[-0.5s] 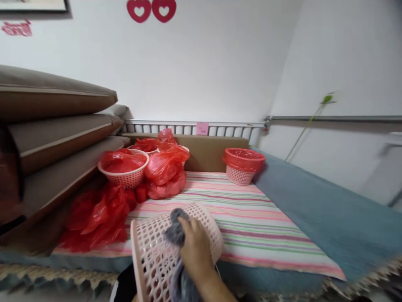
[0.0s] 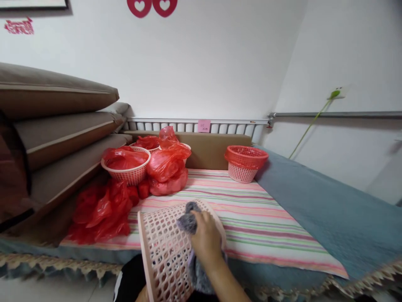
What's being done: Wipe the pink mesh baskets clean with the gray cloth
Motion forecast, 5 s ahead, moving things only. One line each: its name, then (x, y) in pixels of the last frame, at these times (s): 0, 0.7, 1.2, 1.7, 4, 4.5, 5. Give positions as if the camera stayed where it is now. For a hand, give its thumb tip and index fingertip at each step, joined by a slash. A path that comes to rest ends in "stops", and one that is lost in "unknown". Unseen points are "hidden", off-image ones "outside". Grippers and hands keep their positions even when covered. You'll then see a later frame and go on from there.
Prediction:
pink mesh basket: hidden (175, 249) (171, 252) hidden (179, 239) (170, 253) (177, 239)
gray cloth: (193, 243) (214, 231) (209, 241) (157, 258) (142, 282) (207, 241) (140, 274)
right hand: (195, 230)/(190, 213) (214, 214)/(214, 204) (206, 222)/(204, 211) (168, 251)/(160, 231) (143, 293)/(139, 262) (211, 222)/(209, 210) (146, 282)/(138, 257)

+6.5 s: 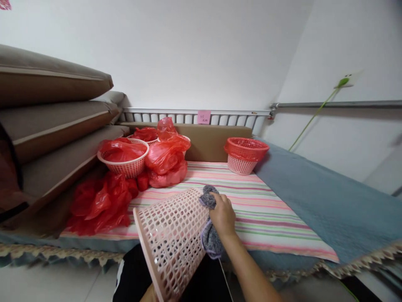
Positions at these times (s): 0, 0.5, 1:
gray cloth: (210, 223) (197, 236) (170, 248)
left hand: (176, 300)/(182, 263) (165, 264)/(161, 231) (160, 280)/(162, 248)
right hand: (215, 207)/(209, 193) (197, 222)/(190, 207) (177, 236)/(169, 218)

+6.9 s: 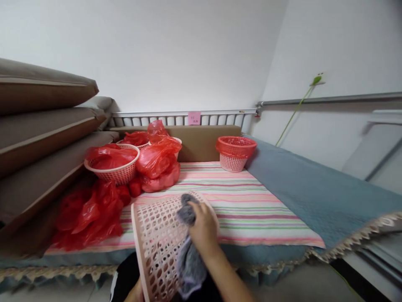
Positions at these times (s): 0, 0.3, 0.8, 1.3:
gray cloth: (190, 245) (210, 233) (171, 244) (200, 240)
left hand: (163, 300)/(172, 258) outside/(173, 256) (163, 285)/(167, 247) outside/(171, 258)
right hand: (194, 224)/(188, 205) (216, 212)/(214, 200) (178, 239)/(167, 221) (202, 217)/(197, 201)

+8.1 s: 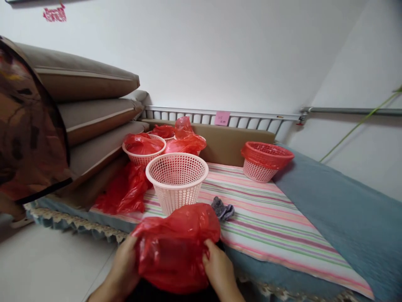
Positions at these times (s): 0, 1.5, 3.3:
red plastic bag: (177, 247) (181, 247) (206, 252)
left hand: (150, 232)/(152, 235) (174, 214)/(183, 207) (170, 232)/(170, 226)

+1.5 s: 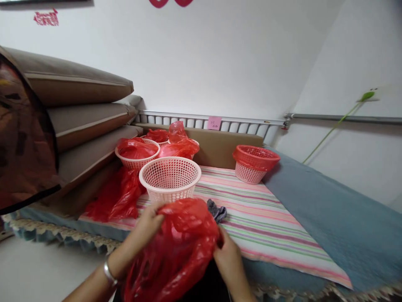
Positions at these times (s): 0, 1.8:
red plastic bag: (174, 249) (199, 254)
left hand: (167, 218)/(175, 210) (164, 235)/(163, 230)

